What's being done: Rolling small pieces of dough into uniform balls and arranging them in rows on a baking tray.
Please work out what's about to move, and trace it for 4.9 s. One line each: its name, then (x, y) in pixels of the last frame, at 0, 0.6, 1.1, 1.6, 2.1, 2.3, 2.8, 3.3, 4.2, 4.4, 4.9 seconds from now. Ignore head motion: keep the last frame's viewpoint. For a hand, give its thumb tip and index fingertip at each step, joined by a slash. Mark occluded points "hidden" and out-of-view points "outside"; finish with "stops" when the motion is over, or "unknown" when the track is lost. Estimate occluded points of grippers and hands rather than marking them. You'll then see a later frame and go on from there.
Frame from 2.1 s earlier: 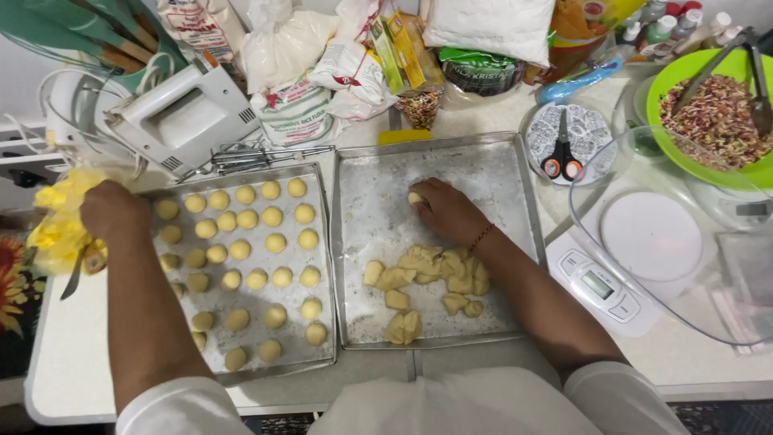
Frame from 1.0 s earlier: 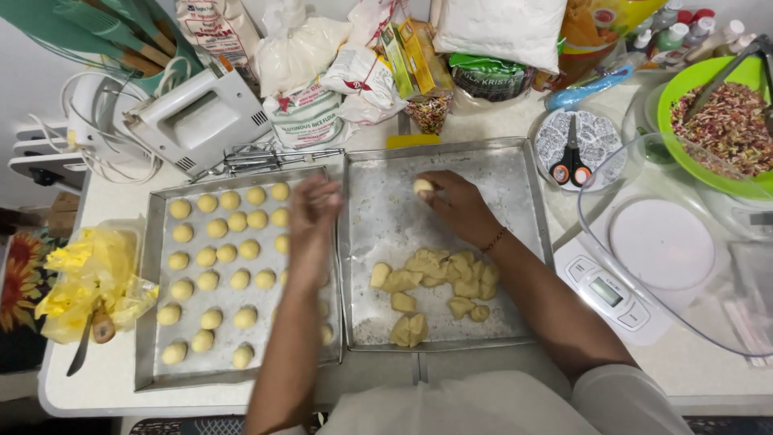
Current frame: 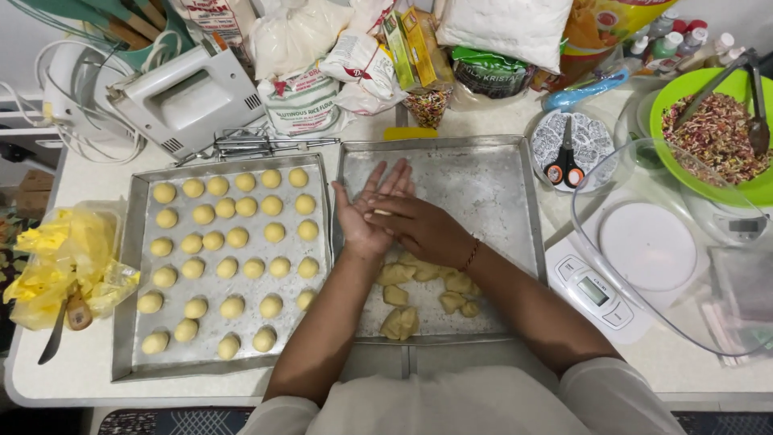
small dough ball: (382, 211) hidden hidden hidden (398, 213) (396, 210) (393, 203) (393, 212) (393, 228) (388, 211) (385, 211)
left hand: (329, 180)/(386, 160) (328, 181)/(391, 157) (334, 178)/(397, 162) (368, 184)/(414, 165) (354, 171)/(416, 174) (347, 175)/(409, 166) (327, 176)/(391, 157) (326, 178)/(390, 157) (348, 177)/(411, 169) (331, 176)/(394, 160) (327, 177)/(392, 162)
right hand: (387, 229)/(365, 217) (390, 231)/(359, 216) (385, 230)/(363, 209) (388, 229)/(372, 204) (393, 219)/(382, 191) (384, 235)/(368, 207) (394, 218)/(383, 187) (386, 230)/(370, 210) (383, 229)/(372, 206) (390, 220)/(377, 198) (385, 223)/(374, 199)

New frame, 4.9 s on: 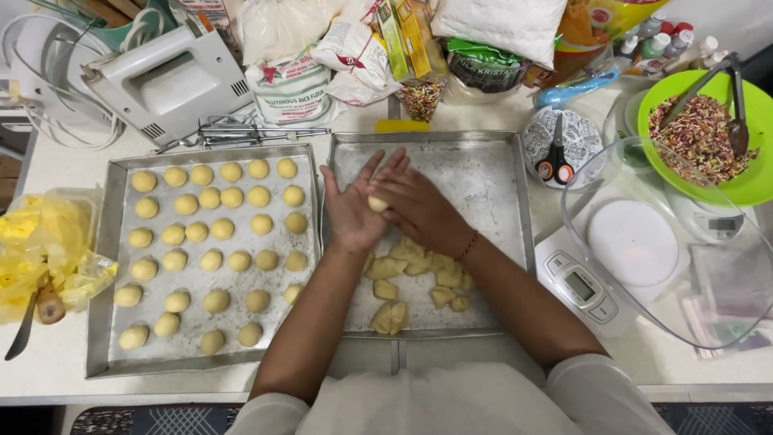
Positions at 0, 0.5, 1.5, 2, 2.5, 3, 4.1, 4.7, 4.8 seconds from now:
small dough ball: (377, 202) (381, 203) (391, 205) (391, 192) (387, 190) (380, 204) hidden hidden (384, 200)
left hand: (317, 165)/(385, 151) (319, 165)/(385, 147) (349, 164)/(417, 161) (338, 162)/(393, 161) (322, 165)/(382, 148) (316, 169)/(373, 147) (319, 173)/(382, 152) (320, 166)/(383, 152) (318, 166)/(380, 149)
right hand: (378, 214)/(366, 189) (374, 223)/(359, 201) (381, 211)/(374, 180) (389, 198)/(379, 169) (390, 199)/(380, 175) (383, 216)/(369, 193) (378, 226)/(359, 205) (381, 220)/(361, 200) (389, 209)/(373, 185)

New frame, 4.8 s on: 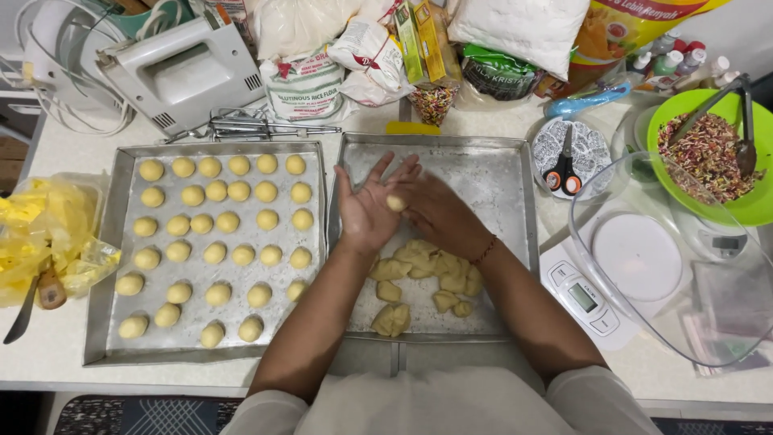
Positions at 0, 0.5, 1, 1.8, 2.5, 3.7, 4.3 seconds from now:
left hand: (330, 164)/(392, 151) (329, 170)/(390, 151) (340, 164)/(403, 152) (334, 162)/(389, 152) (345, 159)/(409, 152) (342, 160)/(410, 149) (328, 165)/(391, 144)
right hand: (400, 211)/(385, 186) (385, 227)/(367, 210) (383, 226)/(364, 200) (395, 212)/(387, 184) stops

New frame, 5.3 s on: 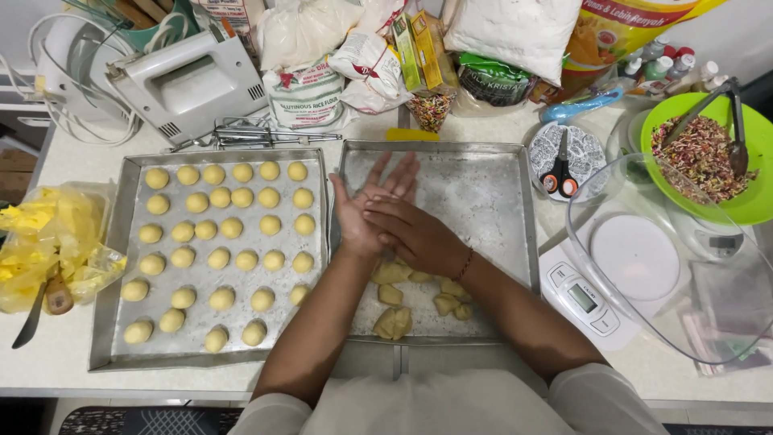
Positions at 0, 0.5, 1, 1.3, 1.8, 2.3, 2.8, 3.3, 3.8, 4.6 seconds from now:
small dough ball: hidden hidden (411, 202) (403, 203) (390, 204) (377, 205) (381, 205) (378, 224) (392, 209) (411, 188)
left hand: (327, 171)/(389, 149) (357, 208)/(434, 169) (352, 172)/(425, 172) (329, 161)/(406, 141) (358, 172)/(423, 168) (329, 173)/(393, 155) (327, 173)/(390, 151) (327, 175)/(392, 150) (330, 174)/(399, 150) (348, 173)/(411, 162)
right hand: (379, 237)/(364, 213) (380, 245)/(366, 204) (401, 210)/(398, 169) (370, 246)/(354, 219) (381, 240)/(371, 198) (380, 248)/(374, 195) (392, 234)/(393, 177) (370, 260)/(360, 209) (376, 258)/(365, 208) (422, 186)/(421, 151)

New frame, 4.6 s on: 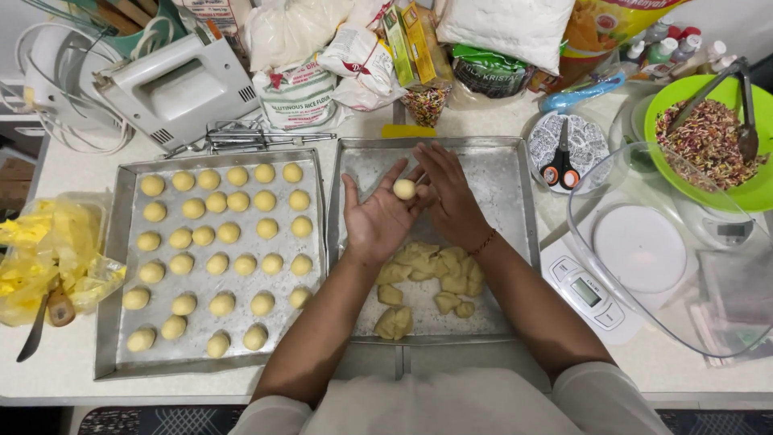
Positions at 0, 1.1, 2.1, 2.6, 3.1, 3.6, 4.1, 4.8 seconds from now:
small dough ball: (405, 188) hidden (141, 328) (177, 352) stops
small piece of dough: hidden hidden (368, 266) (368, 266) (368, 266) (378, 271) (400, 230) (389, 222)
left hand: (341, 174)/(405, 161) (329, 177)/(388, 155) (168, 324)/(145, 313) (185, 348)/(161, 340) (309, 253)/(297, 233) (368, 264)/(382, 242) (405, 258)/(408, 227) (409, 217)/(403, 218)
right hand: (417, 185)/(414, 149) (369, 255)/(354, 213) (413, 217)/(415, 179) (418, 219)/(415, 184) (389, 274)/(360, 253) (393, 282)/(388, 270) (409, 226)/(409, 219) (400, 236)/(403, 220)

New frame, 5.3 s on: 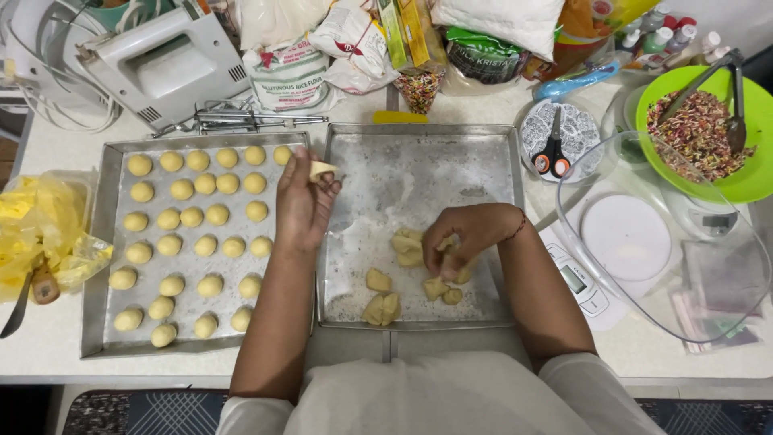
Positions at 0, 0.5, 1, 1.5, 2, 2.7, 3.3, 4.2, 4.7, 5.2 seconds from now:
small piece of dough: (320, 170) (390, 176) (374, 170) (380, 177) (403, 179) (411, 171) (404, 173) (406, 181) (396, 187) (407, 182)
torn lump of dough: (437, 285) (417, 278) stops
left hand: (298, 149)/(315, 159) (407, 171)/(404, 170) (368, 156)/(379, 155) (381, 173)/(384, 146) (402, 180)/(409, 160) (396, 176)/(405, 161) (396, 168)/(405, 165) (402, 170)/(414, 167) (393, 168)/(407, 169) (405, 174)/(414, 172)
right hand: (440, 281)/(433, 276) (407, 179)/(407, 176) (397, 207)/(397, 212) (405, 212)/(402, 206) (416, 179)/(415, 193) (436, 151)/(423, 153) (412, 166)/(406, 148) (411, 168)/(404, 164) (392, 183)/(401, 186) (416, 164)/(409, 169)

